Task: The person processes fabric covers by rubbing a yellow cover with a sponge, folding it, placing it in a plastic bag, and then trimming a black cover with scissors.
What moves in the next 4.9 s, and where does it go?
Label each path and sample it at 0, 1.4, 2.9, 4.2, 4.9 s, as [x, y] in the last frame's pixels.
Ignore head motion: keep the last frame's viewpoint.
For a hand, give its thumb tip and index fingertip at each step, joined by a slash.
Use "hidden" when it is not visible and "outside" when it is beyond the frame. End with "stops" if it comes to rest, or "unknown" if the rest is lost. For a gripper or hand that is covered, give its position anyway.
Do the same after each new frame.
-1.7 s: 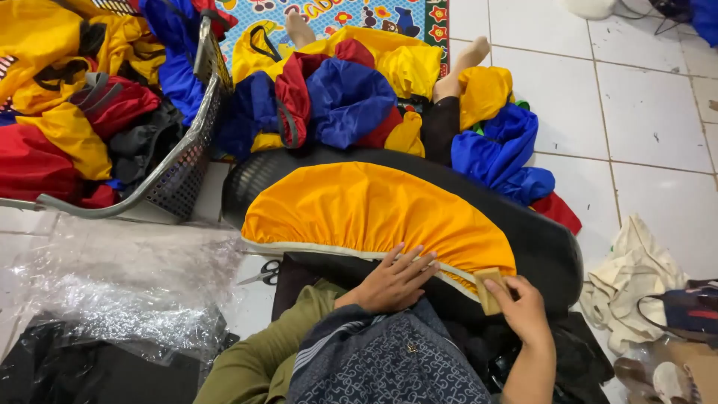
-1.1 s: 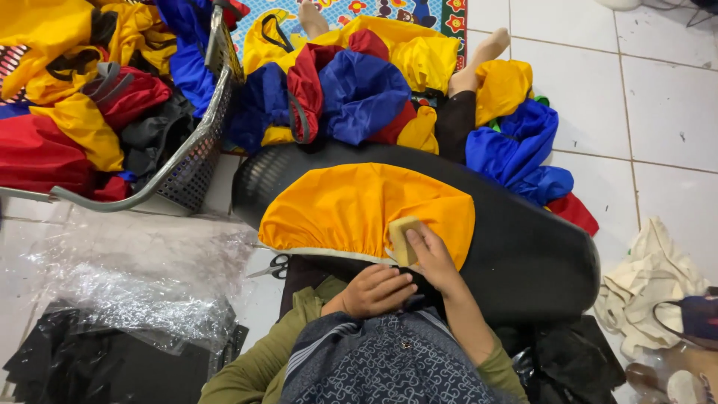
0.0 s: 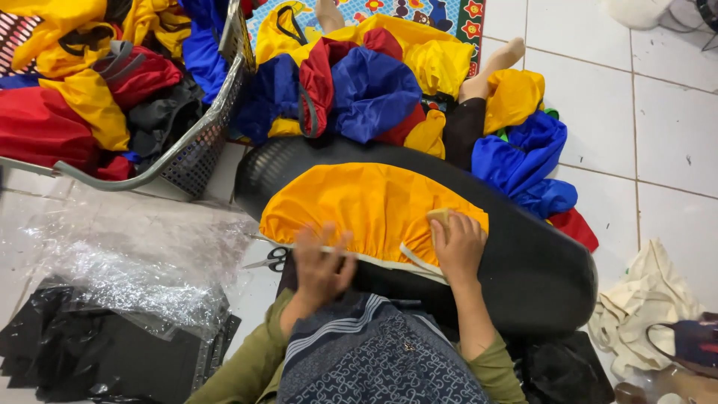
orange-yellow fabric cover: [375, 213] [411, 214] [406, 216] [373, 233] [352, 209]
yellow sponge: [441, 218] [342, 215] [482, 260] [431, 212] [359, 211]
left hand: [352, 256]/[349, 234] [412, 274]/[408, 254] [417, 280]/[427, 260] [359, 278]/[357, 253] [322, 228]/[306, 205]
right hand: [433, 219]/[445, 224] [339, 218]/[351, 211] [445, 264]/[483, 249] [414, 229]/[428, 209] [358, 213]/[372, 216]

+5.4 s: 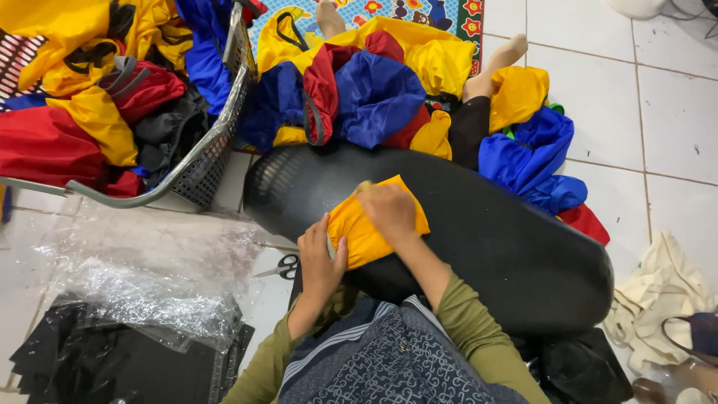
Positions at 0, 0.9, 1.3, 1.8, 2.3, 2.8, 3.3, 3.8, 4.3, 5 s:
orange-yellow fabric cover: [370, 228] [429, 233] [434, 245] [431, 251] [440, 233] [437, 252] [441, 261] [439, 261] [427, 254] [426, 263]
yellow sponge: [366, 190] [481, 236] [460, 210] [423, 204] [421, 248] [511, 243] [518, 244] stops
left hand: [343, 238]/[325, 213] [426, 278]/[424, 273] [428, 294]/[422, 293] [427, 295]/[420, 295] [424, 295]/[424, 295] [424, 303]/[432, 302] [451, 253]/[453, 235] [435, 242]/[434, 223] [284, 272]/[271, 256] [202, 312]/[198, 296]
right hand: [360, 196]/[371, 199] [491, 237]/[485, 241] [456, 208]/[474, 217] [423, 202]/[436, 206] [419, 251]/[428, 246] [495, 241]/[525, 230] [456, 273]/[471, 239] [426, 249]/[432, 218] [419, 249]/[425, 224] [433, 258]/[429, 230]

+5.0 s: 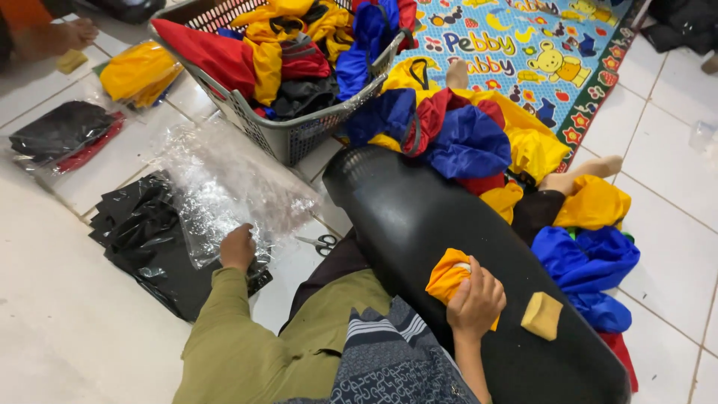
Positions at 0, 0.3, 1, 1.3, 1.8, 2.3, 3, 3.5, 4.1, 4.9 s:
orange-yellow fabric cover: [458, 283] [459, 284] [470, 284] [461, 294] [596, 360] [471, 279] [426, 271] [420, 271] [428, 240] [423, 182]
clear plastic bag: [219, 202] [260, 183] [423, 165] [411, 167] [480, 214] [479, 206] [434, 221] [422, 228] [426, 217] [416, 213]
left hand: [247, 240]/[251, 227] [298, 194]/[303, 175] [430, 236]/[435, 218] [410, 220]/[420, 212] [468, 234]/[480, 215] [438, 236]/[461, 223] [372, 244]/[377, 256] [384, 253]/[387, 258] [387, 250]/[392, 251] [387, 251]/[395, 248]
right hand: [466, 280]/[473, 258] [467, 284]/[475, 261] [467, 289]/[487, 262] [465, 305]/[490, 274] [592, 371]/[652, 376] [457, 297]/[487, 298] [415, 275]/[416, 278] [421, 284]/[410, 276] [398, 285]/[413, 264] [395, 214]/[413, 197]

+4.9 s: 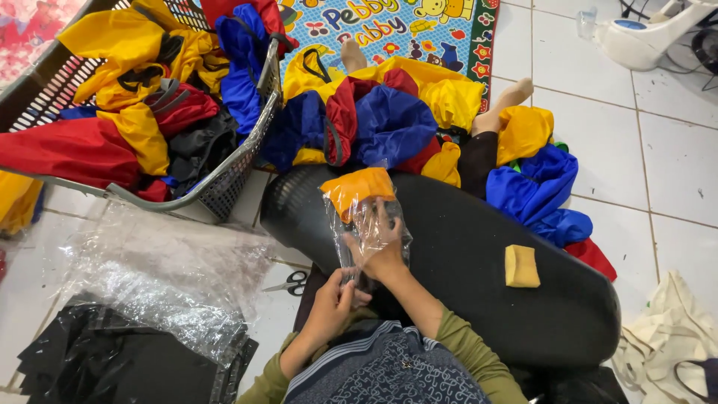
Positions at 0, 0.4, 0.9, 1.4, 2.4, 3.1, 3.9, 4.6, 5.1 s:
orange-yellow fabric cover: [359, 191] [361, 191] [372, 213] [449, 216] [436, 264] [426, 265] [436, 251] [435, 255] [424, 266]
clear plastic bag: [366, 227] [386, 226] [402, 252] [435, 276] [434, 296] [430, 244] [440, 228] [429, 233] [422, 247]
left hand: [353, 283]/[360, 273] [332, 271]/[341, 224] [383, 244]/[382, 244] [426, 281]/[412, 280] [405, 291]/[412, 283] [398, 257]/[384, 228] [444, 274]/[450, 254] [428, 257]/[440, 230] [410, 256]/[379, 201]
right hand: [346, 236]/[357, 208] [362, 287]/[368, 242] [441, 253]/[470, 210] [462, 238]/[465, 240] [463, 307]/[457, 300] [455, 265]/[450, 271] [443, 262]/[451, 234] [434, 255]/[458, 229] [438, 265]/[502, 218]

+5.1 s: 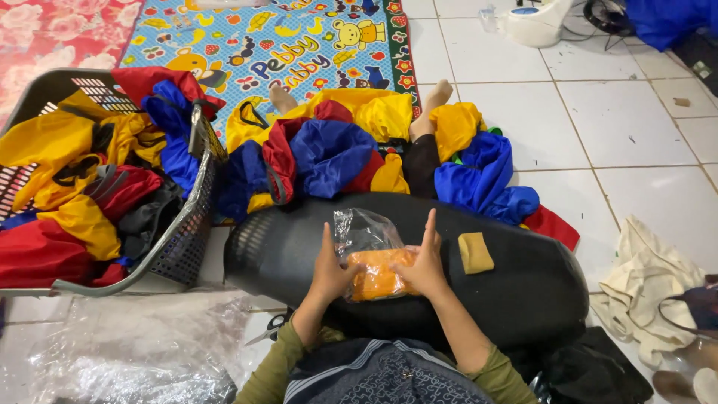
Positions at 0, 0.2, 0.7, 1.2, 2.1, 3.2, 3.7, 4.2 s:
orange-yellow fabric cover: [379, 274] [383, 277] [376, 258] [374, 279] [363, 273] stops
clear plastic bag: [372, 256] [378, 261] [377, 268] [374, 278] [367, 271] stops
black plastic mailer bag: hidden hidden hidden hidden hidden outside outside [128, 371]
left hand: [365, 268]/[324, 224] [366, 278]/[340, 226] [351, 273]/[356, 263] [339, 295]/[354, 299] [345, 279]/[340, 289] outside outside [98, 350]/[94, 343]
right hand: [392, 270]/[436, 210] [389, 277]/[431, 212] [405, 282]/[398, 283] [407, 289]/[404, 296] [354, 284]/[341, 266] [359, 281]/[346, 263] [357, 280]/[345, 261] [362, 275]/[344, 258]

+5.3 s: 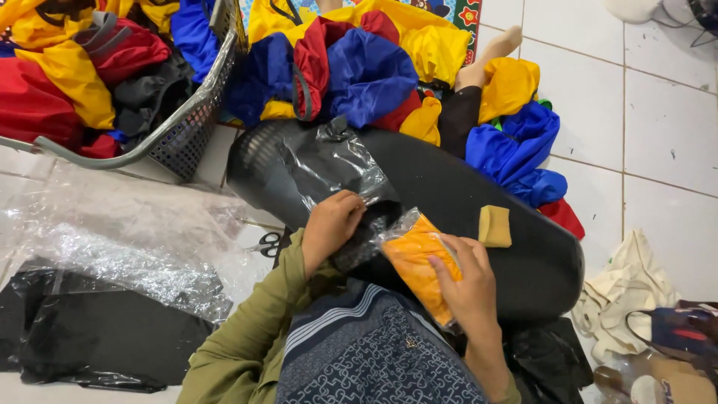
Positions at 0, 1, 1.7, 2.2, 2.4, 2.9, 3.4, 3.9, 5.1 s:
orange-yellow fabric cover: [425, 266] [398, 253] hidden hidden hidden hidden hidden hidden hidden
clear plastic bag: [424, 265] [398, 253] hidden hidden hidden hidden hidden hidden hidden
black plastic mailer bag: [341, 185] [344, 180] [343, 177] [347, 169] [350, 175] [379, 225] [381, 231] [379, 239] [378, 230]
left hand: [361, 208]/[362, 209] [387, 218]/[385, 217] [387, 214]/[387, 214] [301, 199]/[322, 176] [319, 210]/[326, 177] [308, 231]/[353, 203] [400, 227]/[410, 186] [399, 227]/[405, 185] [318, 223]/[340, 209]
right hand: [433, 259]/[441, 238] [401, 272]/[395, 256] [363, 246]/[357, 232] [367, 244]/[352, 236] [390, 206]/[414, 173] [458, 227]/[448, 211] [379, 214]/[397, 181] [381, 216]/[393, 182] [436, 254]/[422, 233]

